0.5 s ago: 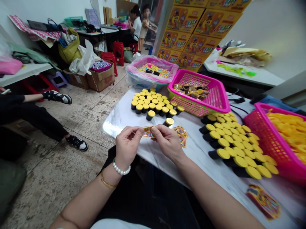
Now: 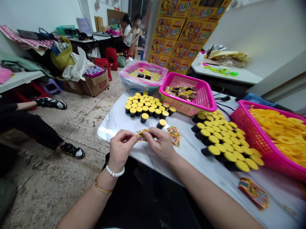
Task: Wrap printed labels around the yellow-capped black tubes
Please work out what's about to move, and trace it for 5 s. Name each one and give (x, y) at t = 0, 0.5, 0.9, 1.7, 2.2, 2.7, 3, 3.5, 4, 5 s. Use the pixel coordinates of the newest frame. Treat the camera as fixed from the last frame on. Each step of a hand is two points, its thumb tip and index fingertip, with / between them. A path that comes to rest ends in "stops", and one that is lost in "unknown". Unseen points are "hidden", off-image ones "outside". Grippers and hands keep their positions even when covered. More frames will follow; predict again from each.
yellow-capped black tube: (162, 124) (163, 123) (158, 126) (149, 127) (149, 127) (147, 127) (150, 125) (144, 127) (145, 129) (143, 131)
printed label sleeve: (142, 135) (140, 132) (143, 128) (140, 129) (140, 128) (137, 126) (142, 123) (142, 127) (144, 129) (141, 131)
left hand: (139, 135)/(136, 137) (140, 131)/(138, 130) (141, 128)/(142, 128) (139, 126)/(140, 127) (140, 126)/(138, 128) (146, 126)/(145, 125) (147, 124)/(147, 124) (150, 130)/(150, 123) (149, 130)/(150, 122) (144, 119)/(144, 124)
right hand: (144, 132)/(145, 139) (158, 123)/(159, 121) (159, 124)/(157, 121) (152, 129)/(151, 122) (151, 128)/(152, 122) (150, 131)/(147, 122) (153, 128)/(151, 120) (147, 127)/(149, 126) (149, 125)/(149, 131) (148, 130)/(147, 127)

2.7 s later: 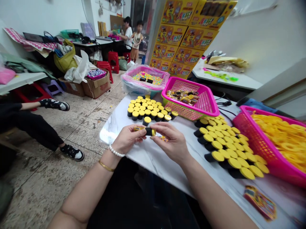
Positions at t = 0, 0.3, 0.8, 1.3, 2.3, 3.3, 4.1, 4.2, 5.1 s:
yellow-capped black tube: (150, 132) (154, 129) (147, 131) (149, 134) (147, 136) (145, 137) hidden hidden hidden
printed label sleeve: (140, 130) (146, 128) (145, 131) (147, 134) (145, 135) (144, 136) hidden hidden hidden
printed label sleeve: hidden hidden hidden hidden hidden hidden (165, 137) (170, 134) (144, 136)
left hand: (149, 130)/(148, 129) (150, 128)/(150, 128) (153, 135)/(153, 127) (153, 134)/(154, 126) (148, 123)/(147, 128) (147, 123)/(150, 132) (157, 134)/(151, 134) (157, 133)/(151, 133) (150, 129)/(143, 127)
right hand: (153, 135)/(151, 126) (157, 132)/(155, 124) (150, 131)/(152, 130) (153, 130)/(152, 135) (152, 134)/(151, 131) (146, 141)/(144, 137) (171, 138)/(170, 140) (173, 134)/(172, 135) (145, 127)/(146, 135)

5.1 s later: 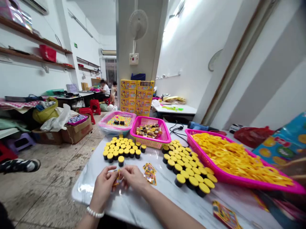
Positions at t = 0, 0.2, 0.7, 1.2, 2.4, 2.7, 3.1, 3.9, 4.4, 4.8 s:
yellow-capped black tube: (121, 161) (121, 161) (121, 161) (121, 161) (115, 157) (113, 163) (114, 165) (114, 163) (113, 165) (110, 168)
printed label sleeve: (118, 179) (119, 180) (122, 178) (118, 177) (105, 171) (106, 167) (108, 168) (105, 165) (106, 166) (107, 169)
left hand: (120, 169)/(117, 169) (120, 170)/(115, 168) (124, 175)/(118, 177) (112, 173)/(114, 176) (101, 170)/(101, 171) (103, 167)/(103, 166) (106, 164)/(105, 166) (103, 162)/(102, 164) (111, 166)/(111, 166) (108, 162)/(113, 165)
right hand: (116, 169)/(119, 177) (115, 172)/(116, 180) (120, 169)/(120, 178) (121, 167)/(122, 179) (118, 159)/(118, 156) (113, 164)/(115, 162) (115, 167)/(116, 164) (113, 166)/(118, 160) (114, 168)/(114, 163) (113, 169)/(110, 164)

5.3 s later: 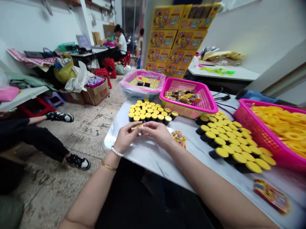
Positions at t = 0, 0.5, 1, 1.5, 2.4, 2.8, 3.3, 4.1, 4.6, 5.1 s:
yellow-capped black tube: (138, 128) (141, 129) (139, 133) (139, 135) hidden hidden hidden hidden hidden hidden
printed label sleeve: (137, 128) (140, 129) (138, 133) (138, 135) hidden hidden hidden hidden hidden hidden
printed label sleeve: hidden hidden hidden hidden (173, 137) (168, 132) (143, 135) (143, 131) stops
left hand: (142, 126)/(141, 124) (140, 123)/(140, 130) (140, 122)/(140, 130) (139, 123)/(140, 131) (148, 131)/(144, 133) (146, 129)/(144, 133) (143, 128)/(140, 134) (138, 125)/(139, 129) (137, 126)/(136, 128) (137, 125)/(136, 127)
right hand: (141, 129)/(142, 127) (143, 127)/(143, 126) (143, 133)/(141, 127) (141, 135)/(141, 131) (175, 135)/(176, 137) (167, 125)/(170, 125) (143, 129)/(144, 133) (143, 128)/(145, 136) stops

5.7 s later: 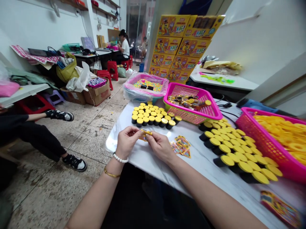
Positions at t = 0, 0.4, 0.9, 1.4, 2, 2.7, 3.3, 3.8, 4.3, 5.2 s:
yellow-capped black tube: (171, 124) (171, 124) (171, 124) (171, 124) (171, 123) (154, 129) (153, 131) (154, 132) (157, 127) (150, 130)
printed label sleeve: (146, 135) (148, 134) (145, 134) (146, 134) (145, 131) stops
left hand: (145, 131)/(141, 132) (138, 127)/(138, 130) (140, 130)/(140, 131) (146, 135)/(145, 134) (147, 129)/(145, 132) (145, 129)/(143, 127) (145, 127)/(141, 129) (145, 127)/(142, 129) (144, 127)/(142, 128) (150, 129)/(147, 127)
right hand: (146, 135)/(147, 142) (148, 131)/(148, 141) (144, 136)/(146, 140) (144, 136)/(147, 140) (170, 125)/(172, 124) (155, 128)/(153, 126) (151, 129)/(155, 130) (151, 132)/(155, 130) (158, 125)/(158, 125) (149, 135)/(149, 127)

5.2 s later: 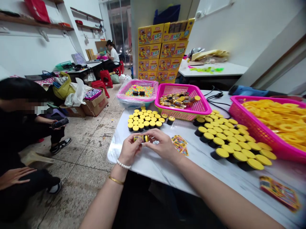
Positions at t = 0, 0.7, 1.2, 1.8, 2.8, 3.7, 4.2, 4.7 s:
printed label sleeve: hidden hidden hidden hidden hidden (161, 145) (146, 143) (144, 141)
left hand: (144, 137)/(143, 135) (147, 140)/(144, 134) (144, 137)/(145, 138) (138, 132)/(140, 142) (149, 141)/(148, 143) (148, 142)/(147, 142) (142, 138)/(140, 141) (139, 138)/(139, 142)
right hand: (144, 143)/(143, 136) (144, 141)/(145, 137) (144, 139)/(144, 140) (143, 148)/(142, 141) (170, 127)/(171, 119) (161, 142)/(163, 144) (143, 142)/(150, 148) (144, 139)/(150, 148)

